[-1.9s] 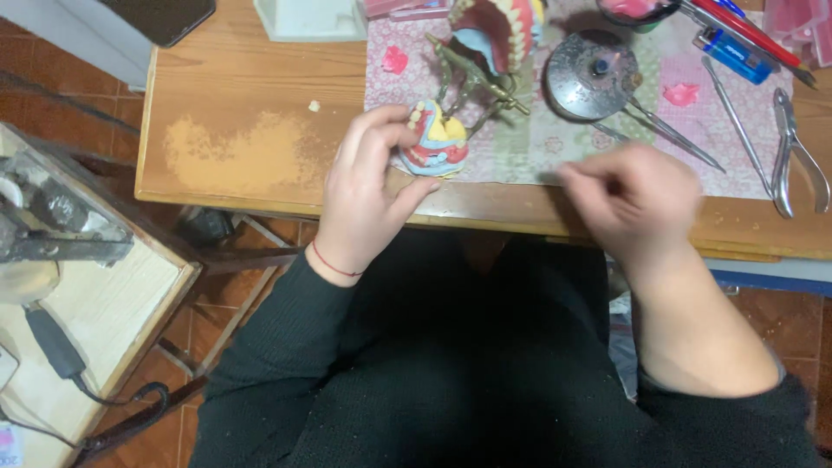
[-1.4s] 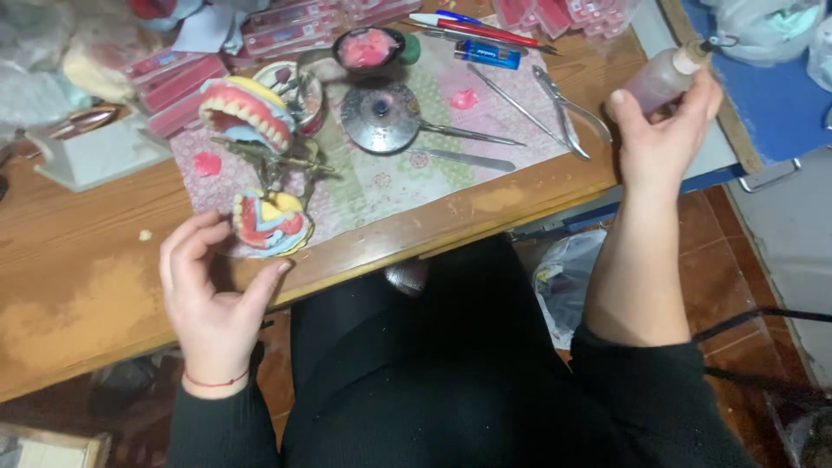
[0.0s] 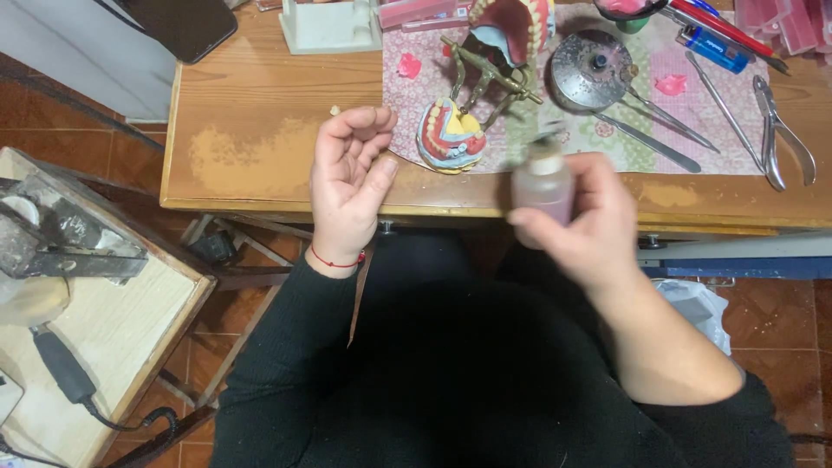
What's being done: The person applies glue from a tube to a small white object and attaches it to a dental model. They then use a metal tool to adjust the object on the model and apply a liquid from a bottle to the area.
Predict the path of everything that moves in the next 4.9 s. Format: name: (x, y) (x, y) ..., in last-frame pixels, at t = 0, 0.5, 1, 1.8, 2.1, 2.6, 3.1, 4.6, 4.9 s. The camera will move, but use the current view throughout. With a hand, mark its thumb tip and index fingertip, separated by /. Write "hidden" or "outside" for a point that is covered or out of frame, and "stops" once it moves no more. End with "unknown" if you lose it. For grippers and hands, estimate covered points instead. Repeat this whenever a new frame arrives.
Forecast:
translucent bottle with nozzle: (543, 189) (676, 171) outside stops
thin metal wax carving tool: (673, 122) (673, 122) (673, 122) (681, 111) (684, 106) (686, 91) (704, 91) (694, 88) (553, 189)
left hand: (391, 161)/(368, 114) (376, 155)/(358, 120) (386, 150)/(367, 123) (392, 158)/(373, 125) (412, 154)/(392, 116) (466, 182)/(425, 98) (470, 176)/(434, 83) (469, 173)/(431, 83) (481, 173)/(467, 135)

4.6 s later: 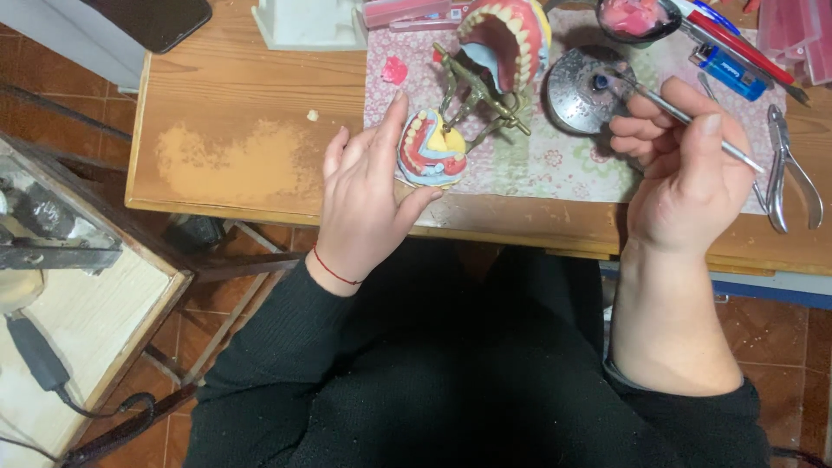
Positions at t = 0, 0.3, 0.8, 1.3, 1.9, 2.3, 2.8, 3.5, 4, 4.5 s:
thin metal wax carving tool: (686, 120) (529, 216) (526, 208) (526, 207) (495, 232) (499, 218) (523, 216) (527, 201) (525, 207) (518, 214)
small white artificial tooth: (438, 166) (438, 166) (423, 177) (420, 178) (423, 178) (424, 178) (421, 181) (413, 181) (417, 182) (422, 179)
left hand: (439, 193)/(397, 99) (451, 195)/(437, 156) (446, 195)/(436, 172) (446, 198)/(435, 172) (443, 194)/(438, 176) (445, 193)/(434, 173) stops
right hand: (715, 113)/(675, 89) (498, 204)/(514, 205) (473, 196)/(495, 201) (467, 194)/(492, 200) (450, 200)/(478, 213) (452, 193)/(480, 202) (468, 196)/(493, 206) (469, 192)/(493, 195) (467, 196)/(490, 199) (463, 195)/(488, 202)

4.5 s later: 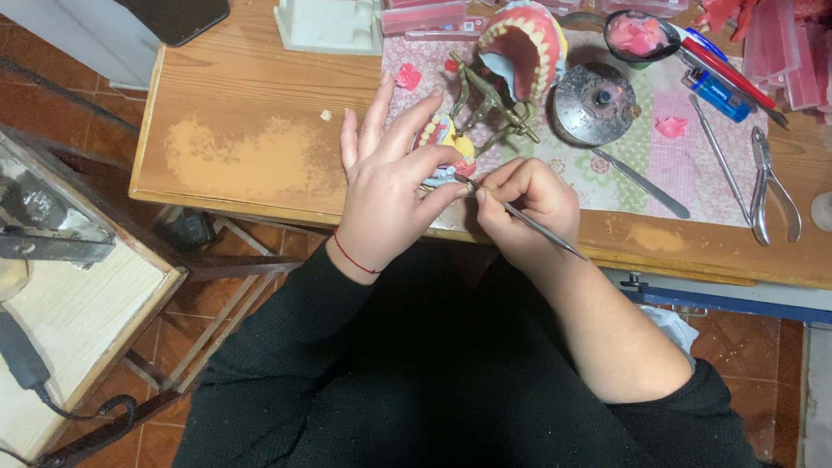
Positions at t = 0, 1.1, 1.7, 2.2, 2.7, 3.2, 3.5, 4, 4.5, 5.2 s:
thin metal wax carving tool: (523, 217) (521, 209) (552, 218) (817, 231) outside (812, 192) outside (699, 133) (682, 183) (682, 183)
left hand: (463, 193)/(450, 168) (468, 196)/(453, 167) (467, 169)/(459, 162) (481, 16)/(469, 22) (645, 22)/(651, 5) outside outside (318, 116)/(300, 114) (305, 156)/(297, 150) (338, 165)/(304, 177)
right hand: (477, 193)/(502, 200) (474, 182)/(501, 189) (486, 184)/(506, 181) (693, 172)/(712, 185) (704, 181)/(720, 187) (690, 170)/(702, 168) (745, 177)/(793, 103) (665, 143)/(668, 132) (658, 199)/(644, 196) (479, 270)/(491, 227)

